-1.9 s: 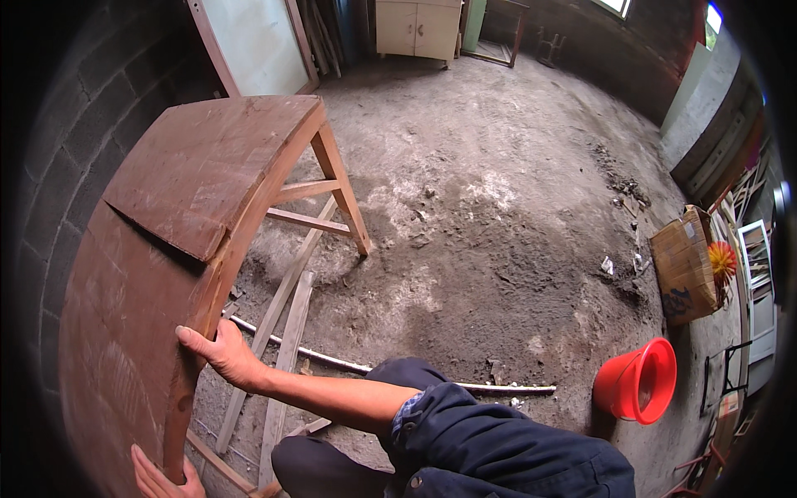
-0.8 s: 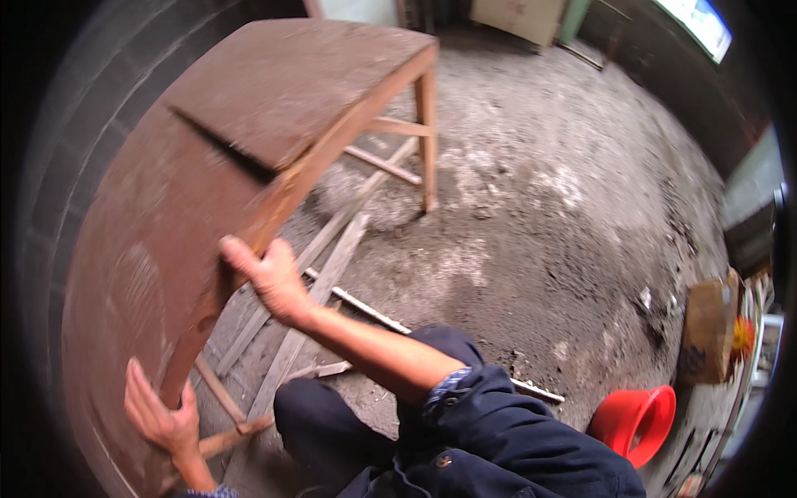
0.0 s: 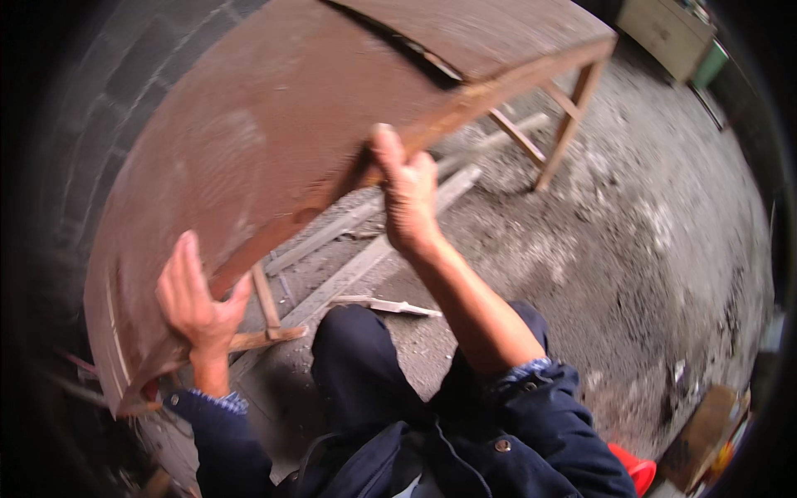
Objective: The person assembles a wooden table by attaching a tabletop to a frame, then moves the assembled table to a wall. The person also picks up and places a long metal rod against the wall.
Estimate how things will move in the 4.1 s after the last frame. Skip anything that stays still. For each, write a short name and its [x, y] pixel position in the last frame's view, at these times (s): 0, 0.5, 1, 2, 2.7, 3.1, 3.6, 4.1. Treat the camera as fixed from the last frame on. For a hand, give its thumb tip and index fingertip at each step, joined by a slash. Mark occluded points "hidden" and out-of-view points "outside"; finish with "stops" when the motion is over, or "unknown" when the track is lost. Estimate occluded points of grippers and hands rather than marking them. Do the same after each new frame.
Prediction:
left hand: [235, 267]/[196, 230] [256, 271]/[207, 228] [262, 268]/[211, 224] [261, 269]/[210, 224] [279, 297]/[235, 243] [118, 346]/[116, 344] [139, 354]/[130, 356] [142, 360]/[133, 358]
right hand: [386, 128]/[372, 144] [436, 127]/[419, 147] [445, 125]/[422, 121] [444, 122]/[420, 116] [481, 144]/[456, 140] [466, 116]/[458, 143] [479, 113]/[471, 131] [479, 146]/[468, 172]

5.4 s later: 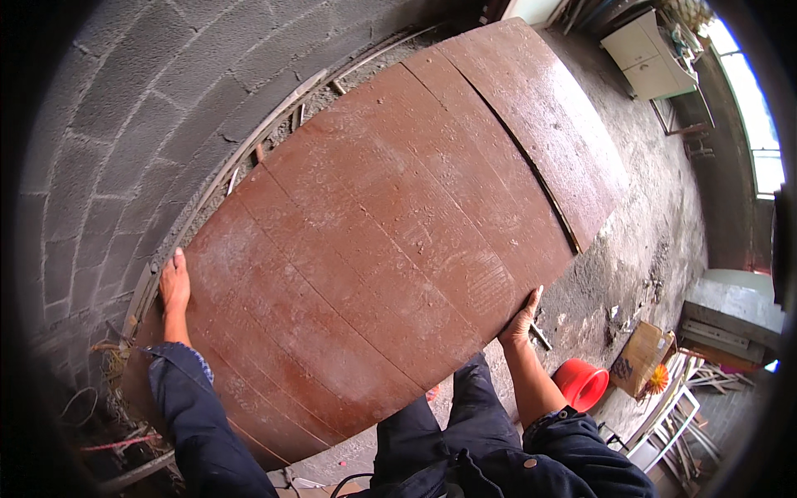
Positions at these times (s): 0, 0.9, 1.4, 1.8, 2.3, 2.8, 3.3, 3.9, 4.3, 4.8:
brown wooden table: [361, 243] [373, 239] [372, 246] [380, 242] [391, 224] [460, 169] [543, 130] [595, 136] [626, 148] [651, 159]
left hand: [175, 251]/[169, 259] [189, 225]/[190, 233] [187, 224]/[187, 232] [169, 240]/[169, 247] [122, 258]/[132, 260] [167, 166]/[163, 181] outside outside [636, 17]/[607, 7] [663, 43]/[644, 34]
right hand: [542, 287]/[518, 273] [494, 319]/[458, 313] [486, 315]/[456, 310] [490, 329]/[459, 322] [531, 324]/[501, 320] [568, 310]/[549, 304] [604, 275]/[596, 263] [636, 257]/[629, 240] [643, 257]/[638, 240] [662, 252]/[662, 239]

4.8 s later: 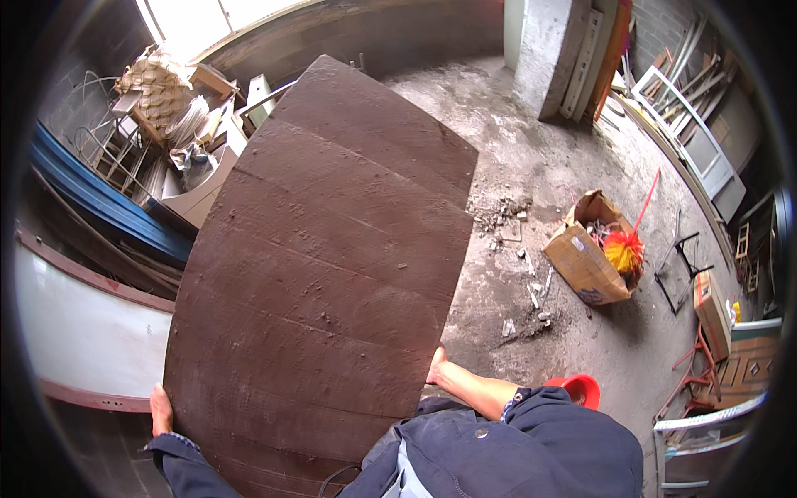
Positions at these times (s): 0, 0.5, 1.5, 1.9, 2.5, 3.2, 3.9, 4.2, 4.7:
brown wooden table: [311, 305] [320, 267] [370, 155] [387, 127] [415, 93] [435, 69] [427, 50] [429, 44] [421, 39]
left hand: [161, 380]/[167, 386] [183, 317]/[188, 332] [226, 159]/[221, 182] [262, 134]/[255, 151] [319, 79]/[311, 93] [333, 55]/[329, 62] [380, 31]/[374, 39] [387, 24]/[383, 31] [384, 20]/[380, 27]
right hand: [424, 335]/[403, 340] [446, 300]/[425, 304] [460, 203]/[440, 207] [474, 162]/[455, 165] [493, 128]/[477, 130] [493, 104]/[481, 105] [482, 65]/[474, 68] [479, 56]/[471, 60] [469, 48]/[462, 53]

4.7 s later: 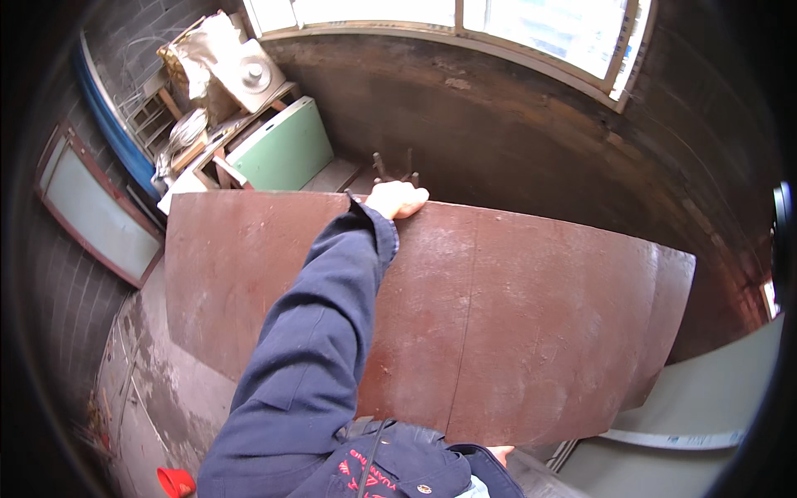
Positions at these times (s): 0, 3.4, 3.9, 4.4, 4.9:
brown wooden table: [442, 311] [506, 264] [502, 260] [550, 280] [547, 290]
left hand: [416, 193]/[405, 198] [534, 171]/[523, 174] [530, 181]/[518, 182] [522, 177]/[524, 172] [519, 184]/[518, 180]

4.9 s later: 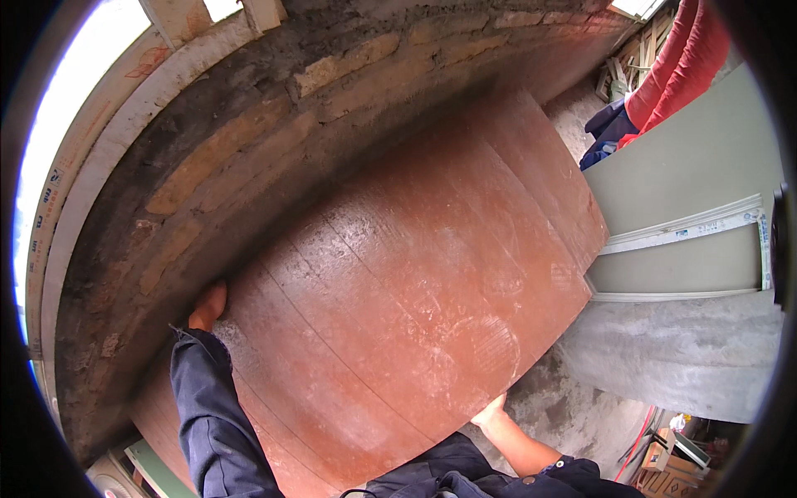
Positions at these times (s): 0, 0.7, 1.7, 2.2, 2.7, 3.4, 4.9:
brown wooden table: [380, 324] [379, 319] [365, 338] [354, 380] stops
left hand: [218, 276]/[213, 269] [215, 283]/[211, 279] [306, 440]/[266, 433] [300, 423]/[261, 417] [341, 468]/[306, 457] outside/[357, 492] outside
right hand: [499, 369]/[472, 362] [490, 364]/[467, 359] [487, 361]/[468, 356] [471, 381]/[458, 392] [468, 438]/[466, 443] [477, 426]/[477, 426] [498, 424]/[499, 427]

